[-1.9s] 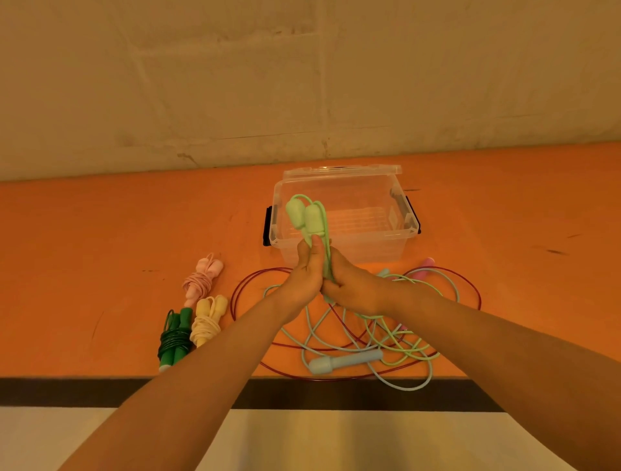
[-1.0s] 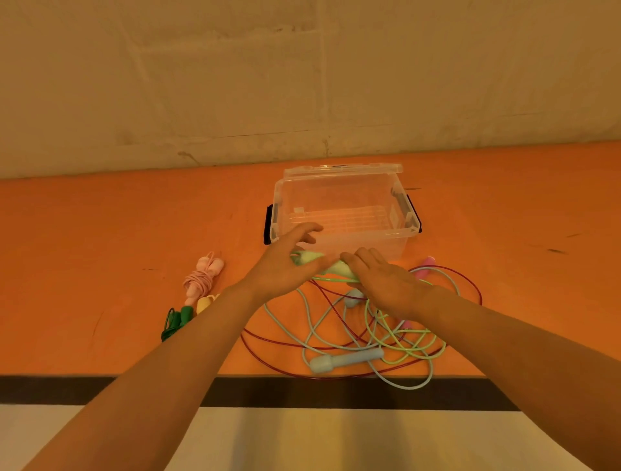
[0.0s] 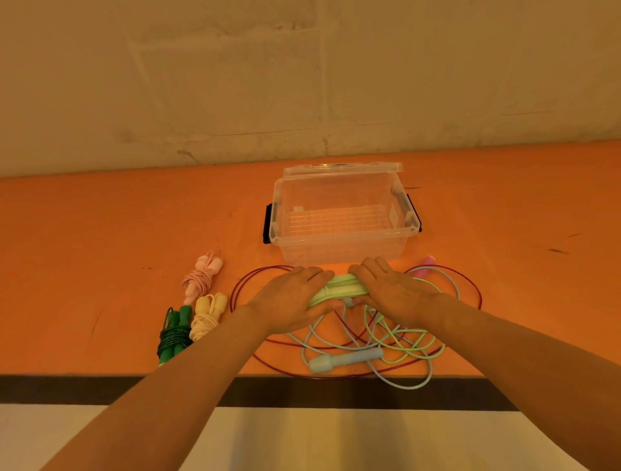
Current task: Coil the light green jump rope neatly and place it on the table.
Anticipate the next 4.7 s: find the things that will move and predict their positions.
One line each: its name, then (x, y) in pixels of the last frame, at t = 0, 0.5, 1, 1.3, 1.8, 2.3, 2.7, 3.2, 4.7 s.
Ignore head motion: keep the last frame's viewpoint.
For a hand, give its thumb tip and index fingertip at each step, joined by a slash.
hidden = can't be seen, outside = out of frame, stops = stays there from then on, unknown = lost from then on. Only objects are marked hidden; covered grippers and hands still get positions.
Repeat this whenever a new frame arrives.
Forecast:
light green jump rope: (342, 287) (342, 295) (343, 309) (343, 313) (349, 306) (345, 313) (346, 306) (348, 303) (341, 271)
left hand: (341, 305)/(334, 269) (340, 311)/(328, 286) (324, 332)/(321, 315) (325, 334)/(320, 321) (328, 332)/(329, 286) (335, 329)/(335, 287) (336, 326)/(330, 288) (339, 319)/(340, 284) (307, 290)/(298, 266)
right hand: (352, 295)/(347, 265) (358, 308)/(355, 281) (376, 306)/(345, 288) (353, 324)/(344, 293) (354, 311)/(351, 300) (349, 298)/(342, 291) (353, 289)/(362, 293) (356, 279)/(370, 294) (386, 276)/(383, 274)

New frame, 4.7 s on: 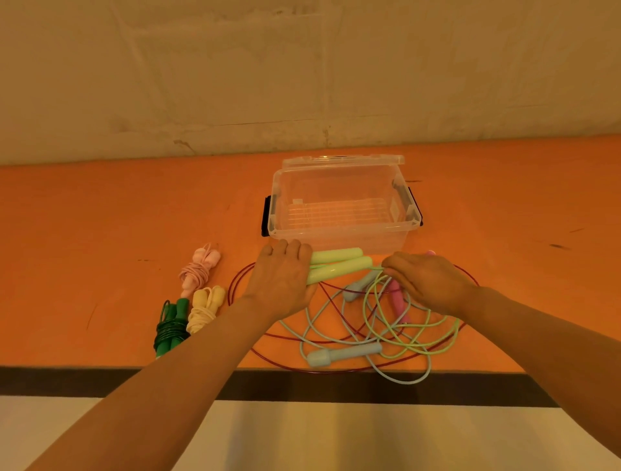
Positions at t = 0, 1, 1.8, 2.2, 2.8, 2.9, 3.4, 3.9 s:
light green jump rope: (342, 266) (350, 284) (339, 254) (339, 254) (380, 283) (363, 260) (342, 231) (328, 259)
left hand: (306, 285)/(297, 261) (299, 301)/(303, 278) (297, 272)/(293, 250) (299, 280)/(294, 258) (356, 289)/(358, 262) (336, 271)/(335, 247) (316, 251)/(310, 233) (282, 275)/(285, 268)
right hand: (387, 271)/(384, 269) (361, 246)/(357, 239) (400, 279)/(374, 256) (390, 309)/(358, 280) (406, 288)/(373, 253) (414, 284)/(378, 250) (410, 294)/(374, 258) (338, 270)/(333, 273)

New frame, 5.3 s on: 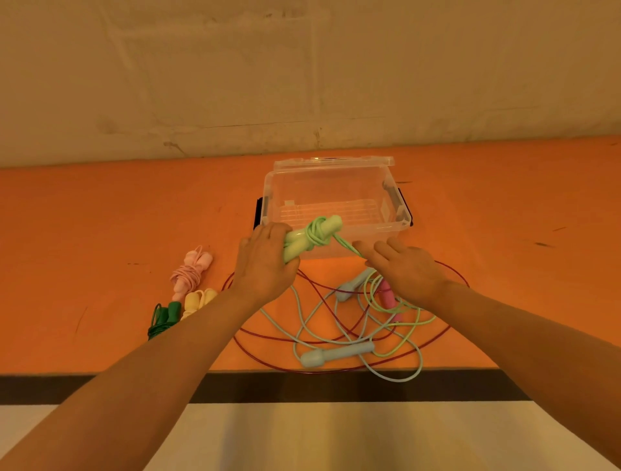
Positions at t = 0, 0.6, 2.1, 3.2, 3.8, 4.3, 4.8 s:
light green jump rope: (316, 234) (302, 231) (353, 293) (306, 215) (313, 255) (349, 284) (323, 249)
left hand: (293, 253)/(289, 235) (280, 248)/(265, 228) (337, 299)/(322, 270) (297, 232)/(275, 221) (314, 265)/(291, 246) (338, 294)/(328, 262) (312, 260)/(301, 233)
right hand: (376, 259)/(358, 241) (359, 291)/(337, 284) (358, 263)/(352, 262) (351, 275)/(323, 251) (325, 258)/(326, 257) (349, 251)/(348, 249) (364, 250)/(350, 237)

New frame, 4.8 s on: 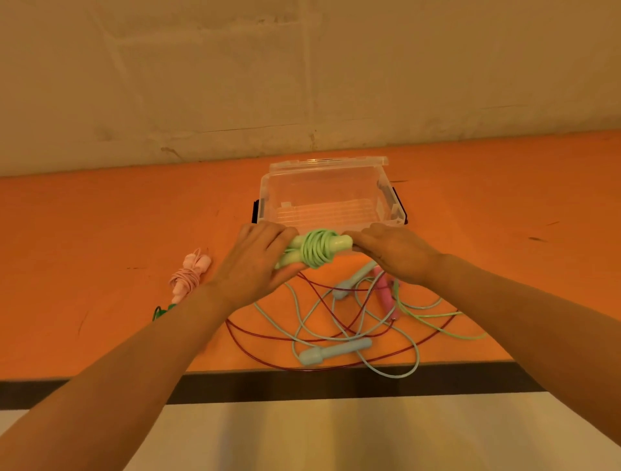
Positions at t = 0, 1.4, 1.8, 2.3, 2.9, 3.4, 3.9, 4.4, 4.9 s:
light green jump rope: (316, 248) (329, 243) (329, 247) (346, 278) (359, 287) (332, 278) (314, 234) (285, 211) (278, 205)
left hand: (305, 258)/(294, 233) (318, 267)/(306, 241) (312, 278)/(312, 232) (321, 301)/(330, 257) (320, 309)/(339, 266) (304, 293)/(307, 255) (302, 267)/(289, 227) (284, 246)/(267, 219) (278, 233)/(264, 218)
right hand: (357, 247)/(343, 235) (335, 255)/(327, 256) (330, 263)/(336, 263) (342, 267)/(346, 253) (350, 251)/(353, 250) (361, 248)/(349, 243) (391, 269)/(344, 240) (339, 262)/(329, 245) (339, 261)/(336, 250)

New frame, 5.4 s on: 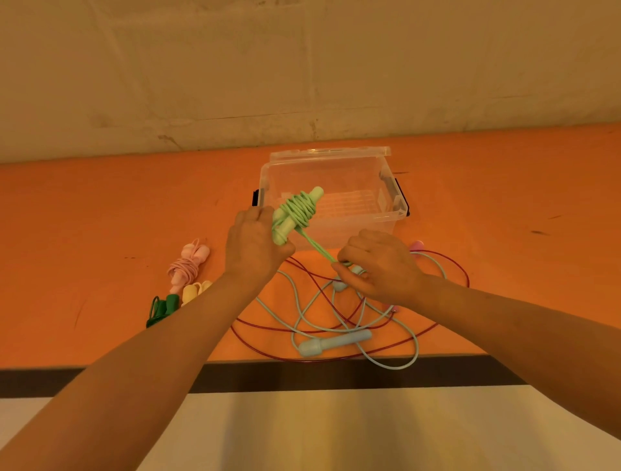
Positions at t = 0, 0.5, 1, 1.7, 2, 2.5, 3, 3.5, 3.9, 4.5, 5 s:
light green jump rope: (298, 212) (342, 281) (365, 285) (346, 262) (324, 213) (308, 210) (322, 247) (357, 266) (361, 272) (363, 274) (350, 256)
left hand: (288, 243)/(273, 214) (306, 308)/(314, 268) (331, 301)/(344, 261) (323, 283)/(320, 240) (318, 246)/(307, 210) (306, 235)/(293, 221) (317, 272)/(313, 236) (342, 293)/(339, 251) (337, 297)/(342, 252) (336, 299)/(340, 255) (327, 283)/(323, 238)
right hand: (334, 259)/(343, 260) (321, 248)/(331, 240) (353, 239)/(358, 236) (381, 237)/(389, 236) (386, 235)/(393, 231) (351, 258)/(351, 249) (329, 245)/(332, 237) (346, 235)/(347, 230) (348, 237)/(349, 236) (354, 232)/(356, 238) (373, 219)/(370, 221)

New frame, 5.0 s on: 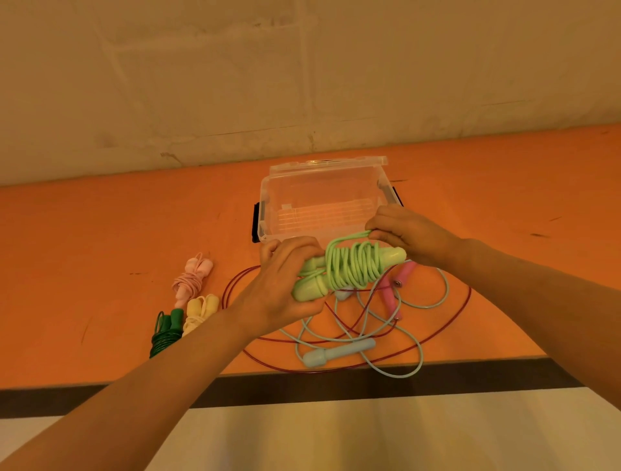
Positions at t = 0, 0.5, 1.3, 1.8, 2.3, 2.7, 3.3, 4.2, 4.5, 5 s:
light green jump rope: (349, 265) (323, 228) (320, 243) (338, 270) (345, 273) (343, 267) (333, 260) (334, 260) (331, 252) (332, 248)
left hand: (327, 293)/(322, 249) (321, 260)/(301, 228) (316, 269)/(297, 240) (336, 286)/(323, 257) (355, 292)/(335, 264) (349, 290)/(331, 259) (343, 276)/(328, 251) (338, 282)/(326, 244) (317, 241)/(326, 234) (325, 228)/(329, 230)
right hand: (370, 228)/(368, 230) (366, 242)/(354, 230) (331, 262)/(327, 261) (325, 260)/(328, 252) (326, 258)/(340, 250) (333, 228)/(331, 241) (328, 250)/(324, 240) (330, 238)/(340, 241) (334, 238)/(339, 240) (337, 234)/(341, 235)

